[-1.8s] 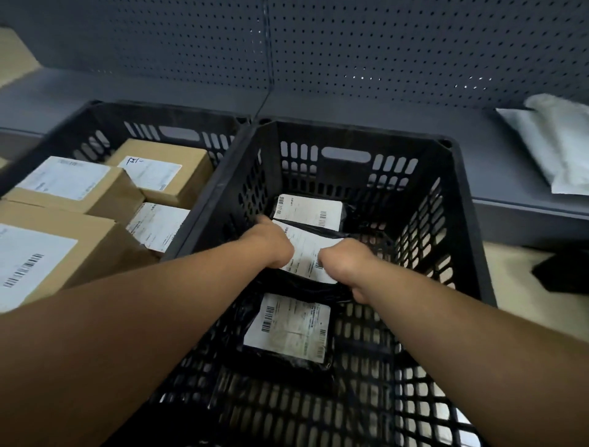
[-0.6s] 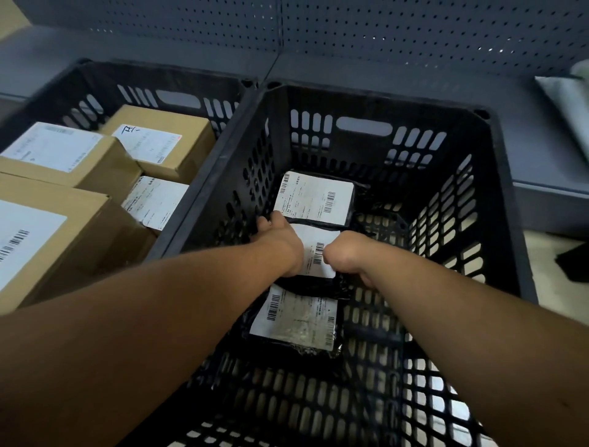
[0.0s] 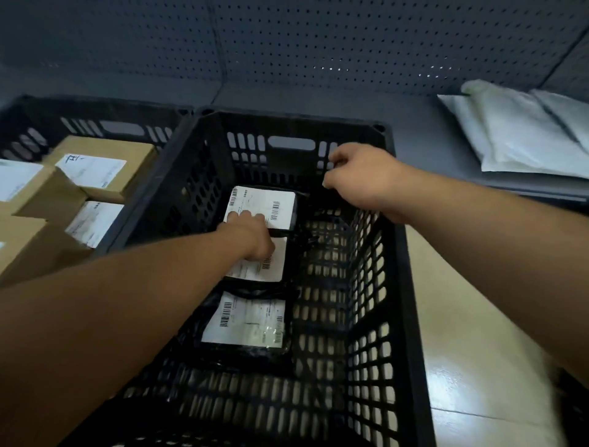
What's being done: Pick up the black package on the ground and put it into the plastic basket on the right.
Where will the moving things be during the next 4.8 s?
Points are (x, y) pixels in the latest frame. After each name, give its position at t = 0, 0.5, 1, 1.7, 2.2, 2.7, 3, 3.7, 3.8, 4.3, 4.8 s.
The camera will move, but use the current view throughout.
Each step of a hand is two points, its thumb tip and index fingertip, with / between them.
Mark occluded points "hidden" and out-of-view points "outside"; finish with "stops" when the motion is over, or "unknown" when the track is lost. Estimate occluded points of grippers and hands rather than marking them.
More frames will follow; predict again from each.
black package with white label: hidden hidden outside outside outside outside outside outside outside outside (540, 166)
left hand: (269, 244)/(259, 220) (362, 175)/(343, 154) (555, 215)/(538, 180) outside outside outside outside outside outside (551, 182)/(525, 145) (424, 144)/(447, 153)
right hand: (326, 175)/(326, 163) (470, 175)/(460, 151) outside outside outside outside outside outside outside outside (588, 181)/outside

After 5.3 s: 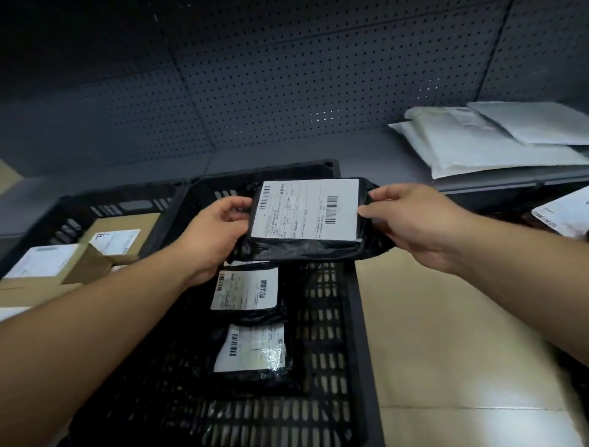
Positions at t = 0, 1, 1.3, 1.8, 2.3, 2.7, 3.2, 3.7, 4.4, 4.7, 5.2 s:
black package with white label: (306, 217) (235, 339) (236, 351) (242, 348) (246, 344) (240, 348) stops
left hand: (259, 229)/(259, 210) (225, 339)/(204, 308) (220, 364)/(212, 332) (212, 348)/(214, 329) (211, 356)/(218, 319) (254, 289)/(249, 274) (349, 201)/(345, 180) (511, 249)/(500, 216) outside outside outside
right hand: (356, 211)/(361, 198) (252, 321)/(250, 319) (255, 333)/(257, 334) (261, 338)/(254, 344) (263, 326)/(268, 330) (286, 249)/(285, 240) (392, 208)/(399, 182) outside outside outside outside

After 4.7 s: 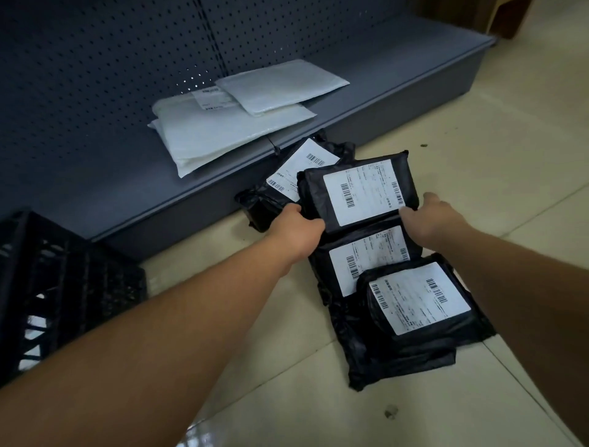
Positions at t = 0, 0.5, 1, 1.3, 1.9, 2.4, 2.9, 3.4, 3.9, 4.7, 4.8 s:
boxy black package with white label: (360, 193) (356, 192) (340, 171) (280, 152) (74, 177) outside outside outside outside outside outside
left hand: (320, 220)/(303, 206) (328, 216)/(321, 205) (296, 186)/(276, 172) (219, 175)/(208, 160) outside outside outside outside outside outside outside
right hand: (406, 206)/(424, 200) (402, 178)/(396, 190) (388, 151)/(379, 168) (323, 124)/(329, 144) (105, 151)/(91, 169) outside outside outside (12, 324)/(22, 307) outside outside

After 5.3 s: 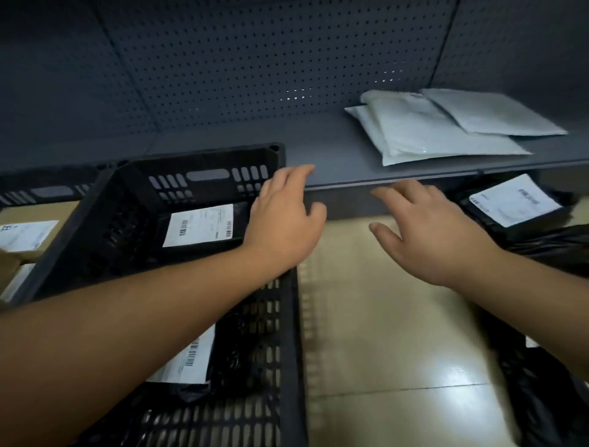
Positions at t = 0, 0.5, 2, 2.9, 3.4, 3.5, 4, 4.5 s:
wrinkled black package with white label: outside outside outside (563, 304) (456, 213) (436, 202) (320, 175) (201, 203)
left hand: (315, 201)/(311, 164) (435, 261)/(430, 216) outside (535, 290)/(503, 271) (413, 210)/(403, 194) (394, 198)/(387, 181) (265, 173)/(276, 161) (158, 210)/(172, 207)
right hand: (374, 225)/(376, 192) (524, 268)/(529, 237) outside outside (518, 208)/(519, 201) (501, 194)/(508, 191) (378, 169)/(385, 170) (243, 185)/(241, 182)

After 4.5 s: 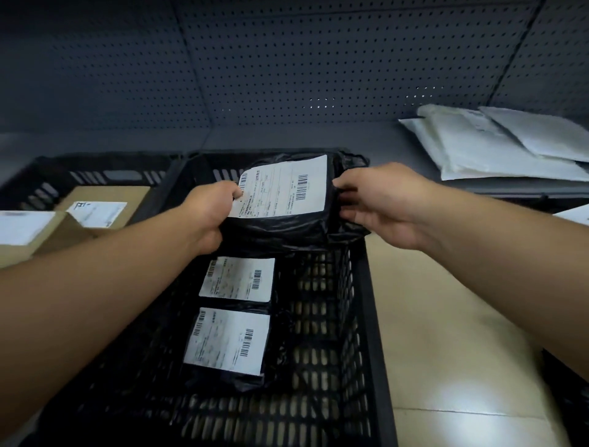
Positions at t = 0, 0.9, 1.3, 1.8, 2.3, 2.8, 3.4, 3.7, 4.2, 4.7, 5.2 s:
wrinkled black package with white label: (285, 198) (246, 270) (244, 269) (252, 271) (246, 269) stops
flat black package with white label: outside outside outside outside outside outside outside outside outside outside (558, 278)
left hand: (241, 201)/(253, 200) (222, 266)/(208, 261) (213, 290)/(219, 254) (218, 287)/(221, 255) (312, 196)/(292, 180) (463, 191)/(443, 170) outside/(580, 268) outside outside outside/(579, 310) (559, 269)/(530, 263)
right hand: (335, 185)/(332, 182) (264, 258)/(261, 254) (261, 263)/(259, 263) (262, 261)/(262, 263) (332, 156)/(332, 139) (516, 207)/(511, 179) outside outside outside outside outside

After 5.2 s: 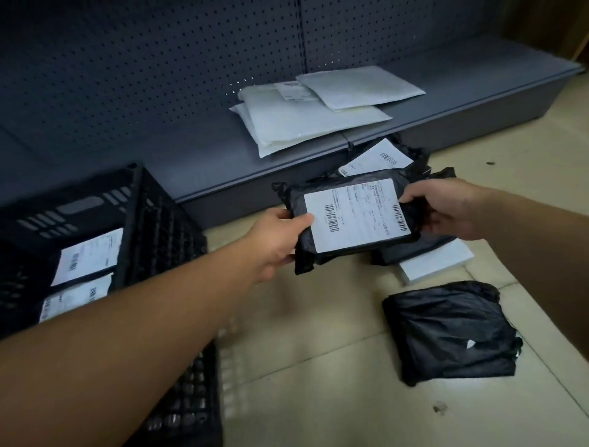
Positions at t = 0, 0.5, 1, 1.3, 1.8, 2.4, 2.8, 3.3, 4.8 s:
flat black package with white label: (352, 216) (258, 190) (129, 214) (70, 249) (53, 326) (78, 378) (76, 378) (90, 373) hidden
left hand: (312, 216)/(303, 216) (188, 194)/(196, 196) (34, 234)/(63, 234) outside/(23, 269) outside/(10, 338) (14, 384)/(29, 382) outside/(14, 366) (41, 406)/(67, 349) (263, 222)/(265, 193)
right hand: (402, 200)/(398, 202) (291, 179)/(291, 182) (147, 197)/(162, 209) (67, 237)/(90, 244) (54, 315)/(74, 317) (80, 364)/(100, 358) (80, 367)/(97, 355) (84, 367)/(97, 364) (325, 246)/(320, 217)

